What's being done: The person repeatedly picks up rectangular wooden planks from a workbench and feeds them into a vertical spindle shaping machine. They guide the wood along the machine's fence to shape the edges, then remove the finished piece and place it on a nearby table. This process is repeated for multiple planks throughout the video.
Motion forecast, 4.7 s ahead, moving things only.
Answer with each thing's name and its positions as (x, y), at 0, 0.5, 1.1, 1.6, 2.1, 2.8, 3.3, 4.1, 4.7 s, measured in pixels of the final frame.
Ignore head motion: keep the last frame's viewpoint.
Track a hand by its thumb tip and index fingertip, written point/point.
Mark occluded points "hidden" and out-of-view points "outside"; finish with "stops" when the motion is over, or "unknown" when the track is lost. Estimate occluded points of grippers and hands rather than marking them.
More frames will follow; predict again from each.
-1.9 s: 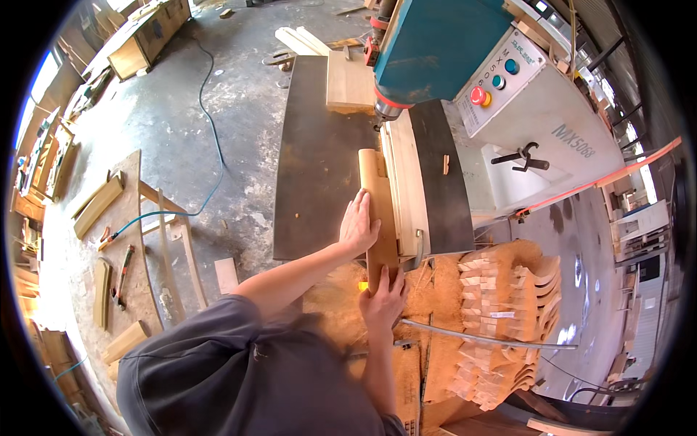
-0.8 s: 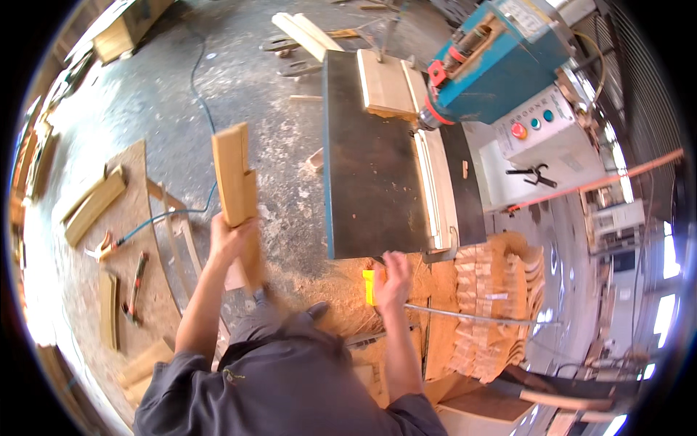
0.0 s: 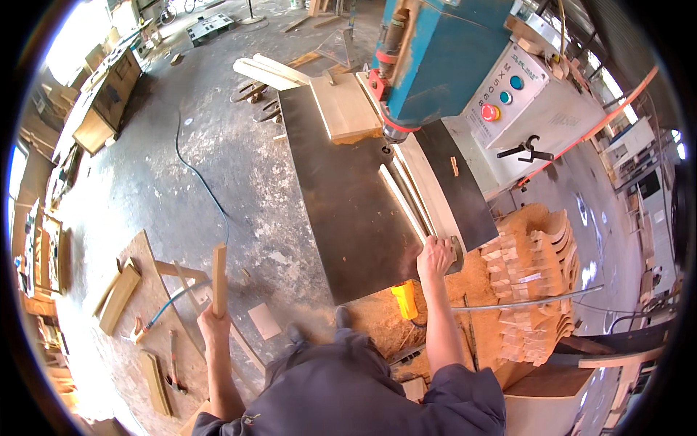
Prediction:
curved wooden plank: (219, 292) (228, 279) (198, 335) (227, 356) (228, 433) outside stops
thin wooden spacer strip: (403, 204) (415, 205) (447, 194) hidden hidden hidden (454, 197) stops
orange air blow gun with blue hose: (137, 330) (137, 330) (137, 330) (137, 330) (137, 330) (141, 333) (278, 199) (316, 283) (264, 253)
left hand: (221, 310)/(220, 304) (228, 297)/(227, 294) (203, 329)/(202, 329) (201, 363)/(201, 359) outside outside (178, 390)/(164, 393) (183, 400)/(173, 405) outside
right hand: (429, 243)/(431, 238) (436, 246)/(440, 241) (463, 221)/(461, 210) (387, 260)/(385, 256) (267, 318)/(258, 317) (153, 330)/(143, 325) (282, 215)/(295, 192) (324, 301)/(322, 279) (289, 262)/(277, 255)

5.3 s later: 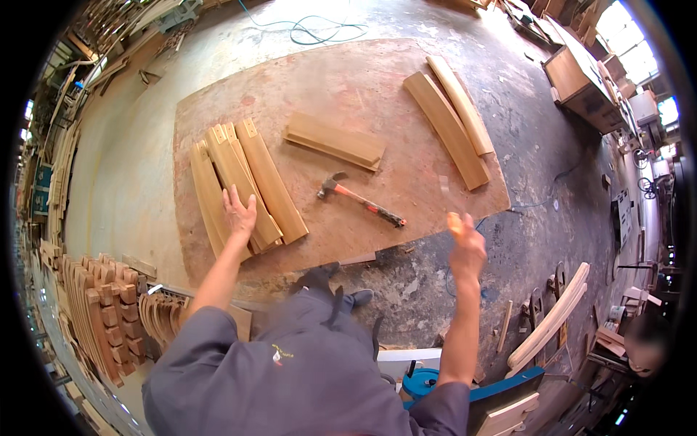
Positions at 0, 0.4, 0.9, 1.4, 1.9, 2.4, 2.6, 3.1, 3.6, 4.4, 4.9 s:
curved wooden plank: (448, 129) (448, 129) (443, 125) (450, 176) (437, 403) (433, 417) (434, 417) (439, 414) (444, 425) outside outside
orange air blow gun with blue hose: (456, 226) (389, 147) (402, 152) (402, 152) (402, 152) (402, 152) (402, 152) (402, 152) hidden hidden hidden
left hand: (251, 198)/(230, 185) (253, 200)/(233, 187) (252, 203)/(232, 191) (253, 184)/(237, 167) (446, 294)/(453, 298) (436, 296)/(441, 300) (436, 295)/(441, 299) (466, 363)/(475, 367) (468, 408)/(473, 417) (475, 416)/(480, 423) (469, 419)/(474, 426)
right hand: (462, 238)/(465, 217) (386, 163)/(396, 144) (469, 177)/(478, 166) (445, 260)/(468, 252) (373, 417)/(389, 431) (375, 426)/outside (378, 425)/outside (390, 419)/(399, 433) (384, 420)/outside (386, 427)/outside (382, 429)/outside

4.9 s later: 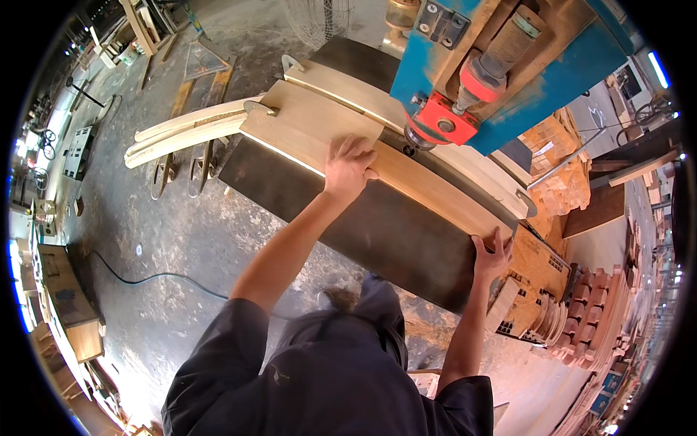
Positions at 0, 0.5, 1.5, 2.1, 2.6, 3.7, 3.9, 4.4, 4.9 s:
curved wooden plank: (438, 194) (438, 190) (440, 184) (441, 181) (444, 181) (445, 176) (452, 178) (441, 174) (417, 177)
left hand: (373, 176)/(373, 157) (374, 172)/(373, 152) (376, 164)/(375, 148) (377, 161)/(378, 144) (380, 161)/(379, 144) (379, 158)/(382, 139) (386, 157)/(387, 137) (364, 148)/(369, 130) (331, 152)/(333, 136)
right hand: (475, 237)/(499, 228) (477, 234)/(501, 224) (479, 229)/(502, 219) (481, 225)/(503, 216) (482, 224)/(504, 214) (482, 221)/(505, 211) (482, 224)/(503, 215) (473, 214)/(496, 207) (450, 210)/(460, 194)

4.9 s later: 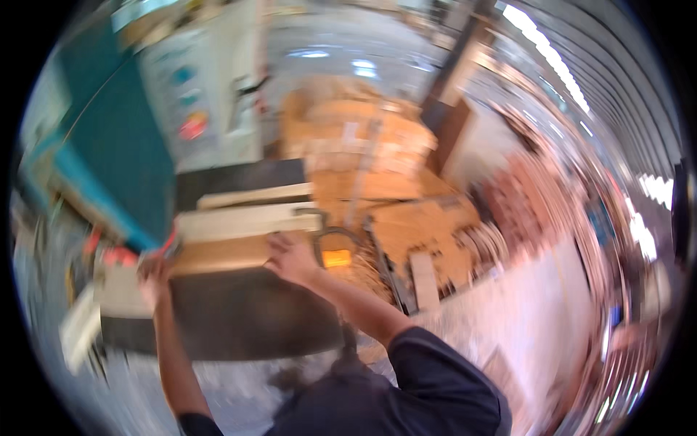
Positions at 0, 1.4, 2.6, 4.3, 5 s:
curved wooden plank: (231, 254) (252, 245) (253, 244) (266, 244) (271, 244)
right hand: (270, 265)/(271, 247) (328, 254)/(295, 249) (334, 240)/(309, 247) (341, 242)/(323, 245) (349, 241)/(331, 246)

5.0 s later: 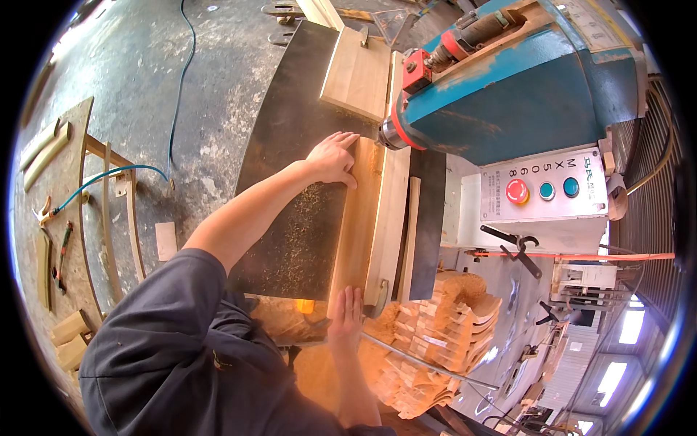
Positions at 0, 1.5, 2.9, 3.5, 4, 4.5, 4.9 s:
curved wooden plank: (356, 227) (345, 352) (175, 221) (197, 211) (157, 226) (145, 272) (94, 292)
thin wooden spacer strip: (411, 240) (411, 240) (414, 233) (372, 303) (422, 248) (405, 250) (405, 250)
left hand: (352, 188)/(342, 171) (331, 331)/(338, 343) (156, 195)/(167, 187) (186, 186)/(195, 179) (148, 205)/(158, 204) (129, 257)/(134, 252) (81, 288)/(83, 280)
right hand: (343, 311)/(343, 292) (308, 414)/(312, 404) (409, 276)/(417, 273) (392, 353)/(393, 327) (413, 285)/(420, 278) (284, 287)/(284, 277) (104, 224)/(101, 209)

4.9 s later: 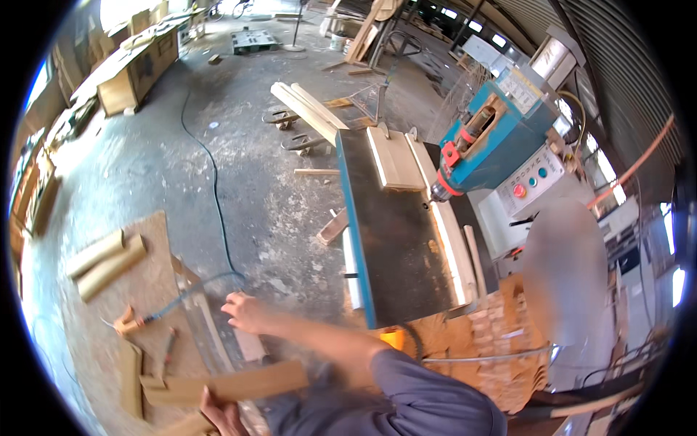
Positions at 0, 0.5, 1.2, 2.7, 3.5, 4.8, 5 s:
curved wooden plank: (223, 387) (218, 403) (195, 352) (187, 341) (130, 358) (153, 361) (193, 344)
orange air blow gun with blue hose: (127, 323) (127, 323) (253, 195) (372, 248) (394, 351) (129, 309) hidden
left hand: (206, 387)/(207, 379) (190, 396)/(189, 387) (179, 347)/(183, 335) (166, 331)/(171, 324) (108, 354)/(109, 347) (124, 353)/(128, 347) (164, 327)/(171, 324)
right hand: (233, 321)/(227, 309) (158, 322)/(147, 314) (245, 243)/(253, 234) (355, 259)/(377, 237) (396, 365)/(393, 362) (320, 330)/(318, 326) (469, 305)/(470, 306)

